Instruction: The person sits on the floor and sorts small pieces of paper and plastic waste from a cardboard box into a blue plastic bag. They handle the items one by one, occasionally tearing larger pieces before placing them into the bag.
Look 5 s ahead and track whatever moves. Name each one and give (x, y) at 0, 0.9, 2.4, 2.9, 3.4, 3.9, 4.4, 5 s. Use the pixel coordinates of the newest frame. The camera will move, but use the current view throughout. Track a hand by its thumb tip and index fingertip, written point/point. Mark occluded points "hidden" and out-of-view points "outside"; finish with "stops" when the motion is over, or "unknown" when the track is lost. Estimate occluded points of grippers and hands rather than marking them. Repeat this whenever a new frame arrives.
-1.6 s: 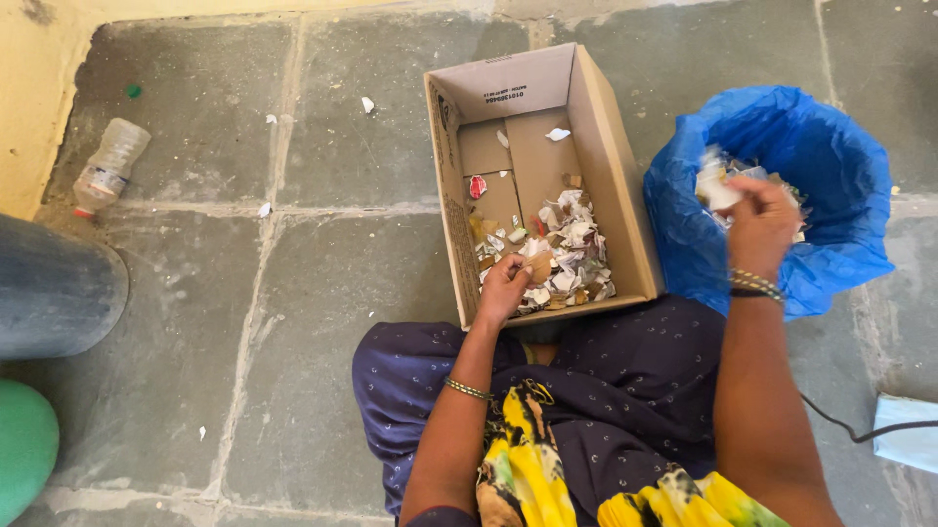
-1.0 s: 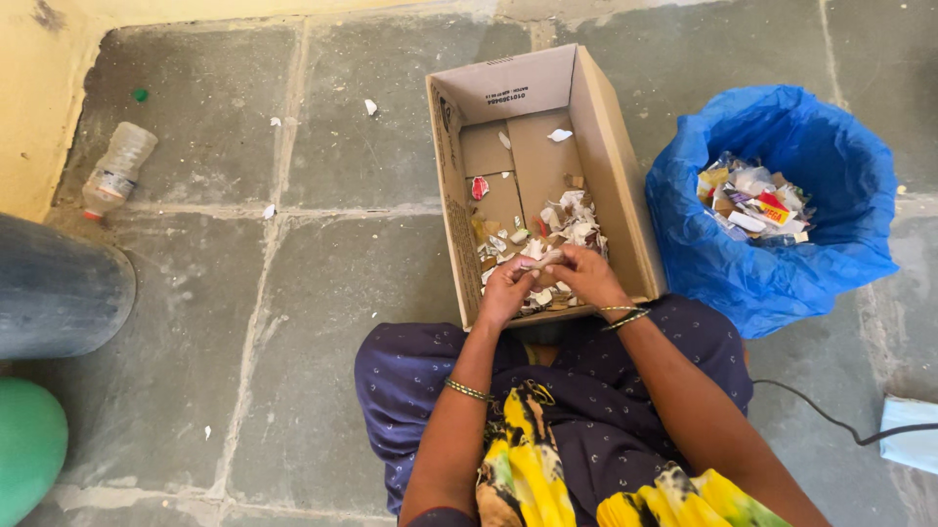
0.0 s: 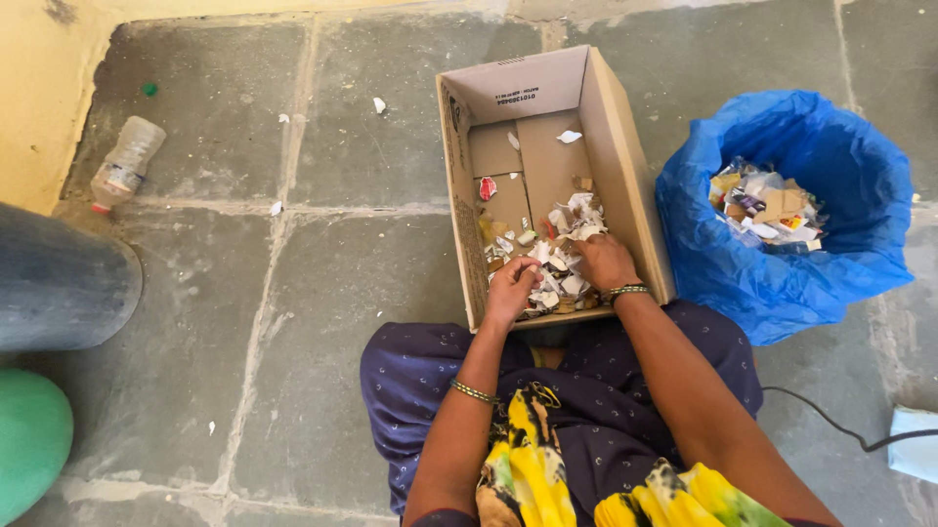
white paper scrap: hidden hidden (552, 264) (781, 185) (793, 230) stops
crumpled printed paper scrap: hidden hidden hidden hidden hidden (559, 268) (531, 260) (526, 265)
left hand: (533, 270)/(539, 265) (540, 274)/(541, 272) (545, 277)/(546, 274) (535, 270)/(539, 268) (524, 265)/(529, 263) (552, 280)/(551, 258) (535, 271)/(535, 254) (531, 269)/(534, 263)
right hand: (583, 262)/(575, 251) (562, 266)/(557, 259) (563, 266)/(562, 265) (731, 202)/(738, 199) (563, 273)/(557, 263) (571, 265)/(566, 263) (590, 245)/(588, 240) (614, 243)/(615, 227)

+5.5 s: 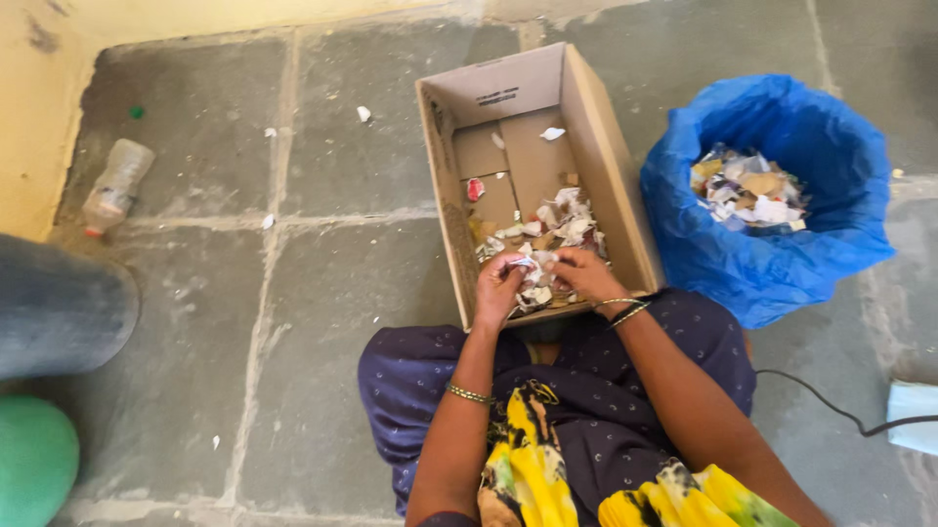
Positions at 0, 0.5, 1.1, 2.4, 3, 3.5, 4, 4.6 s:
rounded brown cardboard piece: hidden (679, 192) (731, 185) (731, 185) (731, 185) hidden hidden hidden
flat white paper piece: hidden hidden hidden (552, 267) (525, 260) (529, 262) (541, 266) hidden
clear plastic scrap: hidden hidden hidden hidden (575, 256) (746, 194) hidden hidden
left hand: (523, 268)/(524, 259) (516, 266)/(520, 260) (522, 268)/(524, 262) (541, 276)/(537, 259) (522, 267)/(525, 267) (527, 268)/(529, 269) (536, 276)/(539, 275) (507, 262)/(510, 254)
right hand: (549, 266)/(546, 268) (682, 198)/(685, 183) (532, 270)/(529, 263) (563, 274)/(564, 270) (589, 246)/(588, 242) (788, 189)/(800, 165) (540, 270)/(539, 260) (756, 192)/(771, 179)

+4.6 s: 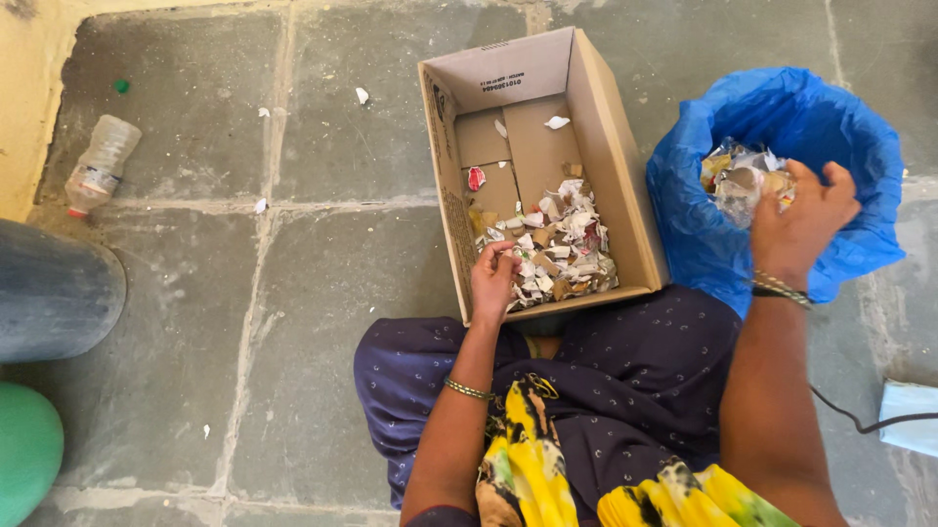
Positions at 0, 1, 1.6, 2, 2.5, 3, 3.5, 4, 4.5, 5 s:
beige cardboard scrap: hidden hidden (536, 252) (542, 250) (718, 166) (771, 179) (771, 179) hidden hidden hidden
left hand: (510, 255)/(513, 247) (509, 255)/(513, 247) (523, 264)/(527, 256) (528, 262)/(529, 248) (522, 269)/(528, 254) (524, 268)/(527, 259) (524, 262)/(530, 256) stops
right hand: (772, 189)/(788, 175) (572, 234)/(570, 228) (555, 254)/(549, 246) (560, 249)/(555, 243) (741, 176)/(738, 174) (528, 269)/(529, 248) (804, 177)/(830, 158) (583, 268)/(580, 265) (701, 190)/(704, 183) (568, 282)/(573, 274)

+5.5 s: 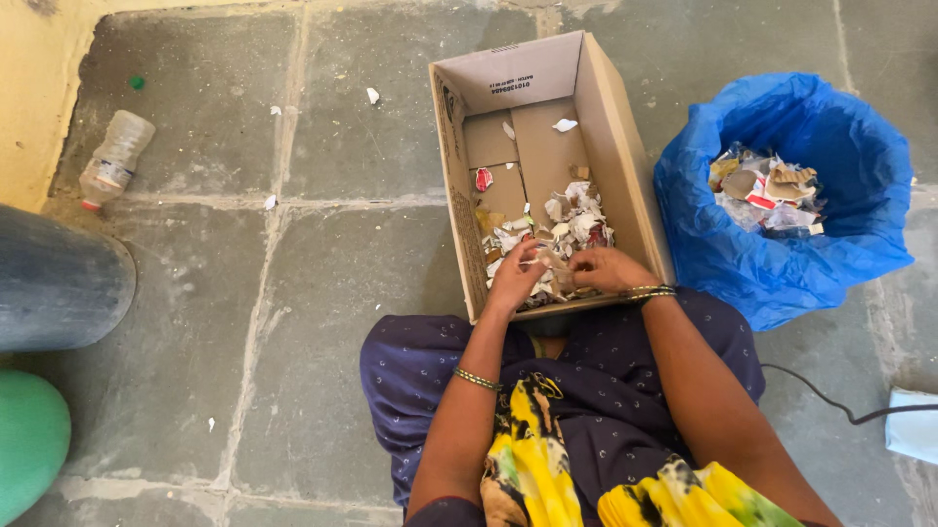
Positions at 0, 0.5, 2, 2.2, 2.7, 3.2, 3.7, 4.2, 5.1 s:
brown cardboard strip: (554, 266) (699, 186) (766, 190) (766, 190) (766, 190) (766, 190) (766, 190) hidden hidden
right hand: (573, 280)/(574, 278) (697, 192)/(694, 199) (569, 262)/(571, 260) (566, 266)/(565, 262) (577, 271)/(567, 262) (568, 271)/(559, 266) (671, 191)/(665, 189) (579, 233)/(575, 219) (661, 201)/(658, 188)

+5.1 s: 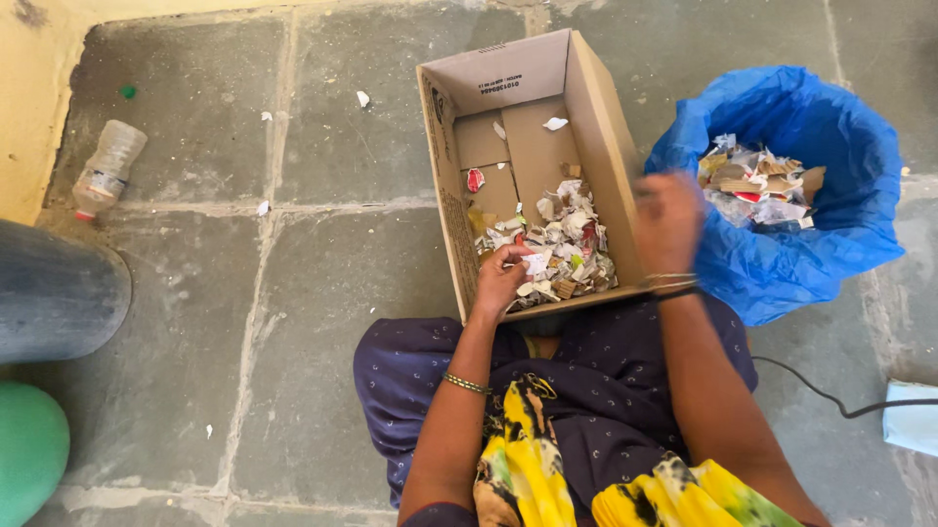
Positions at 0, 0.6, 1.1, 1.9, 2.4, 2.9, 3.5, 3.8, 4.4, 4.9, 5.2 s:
pale lilac paper scrap: (536, 262) (696, 173) hidden hidden hidden hidden hidden hidden hidden hidden hidden
left hand: (528, 264)/(530, 255) (528, 261)/(530, 252) (530, 261)/(529, 254) (513, 253)/(517, 248) (528, 258)/(533, 253) (521, 256)/(526, 254) (518, 257)/(523, 253) (485, 245)/(493, 240) (468, 250)/(481, 246) (485, 247)/(493, 247) (485, 247)/(494, 246)
right hand: (648, 198)/(645, 185) (681, 188)/(686, 179) (549, 261)/(547, 258) (572, 271)/(571, 268) (608, 215)/(610, 210) (592, 238)/(587, 234) (608, 223)/(605, 215) (775, 186)/(776, 163) (518, 256)/(519, 258) (699, 169)/(704, 163) (662, 181)/(661, 170)

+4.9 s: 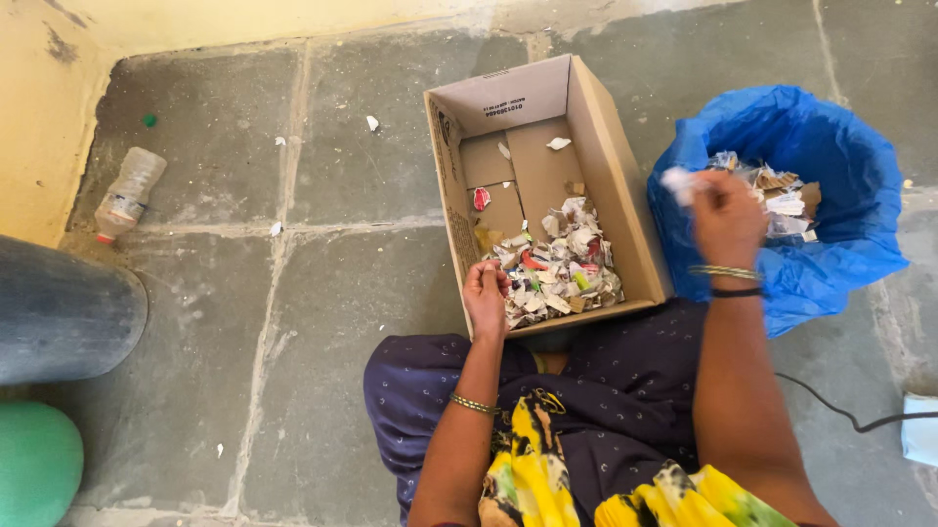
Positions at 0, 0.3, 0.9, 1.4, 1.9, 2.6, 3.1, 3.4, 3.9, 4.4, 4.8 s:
left hand: (490, 265)/(497, 265) (490, 265)/(498, 264) (517, 270)/(522, 268) (525, 271)/(532, 270) stops
right hand: (697, 186)/(701, 180) (661, 198)/(659, 187) (563, 277)/(562, 278) (574, 306)/(557, 293) (577, 303)/(571, 294) (713, 181)/(703, 176) (579, 275)/(569, 273) (568, 284)/(571, 278) (764, 189)/(722, 178) (589, 280)/(591, 278) (595, 250)/(591, 245)

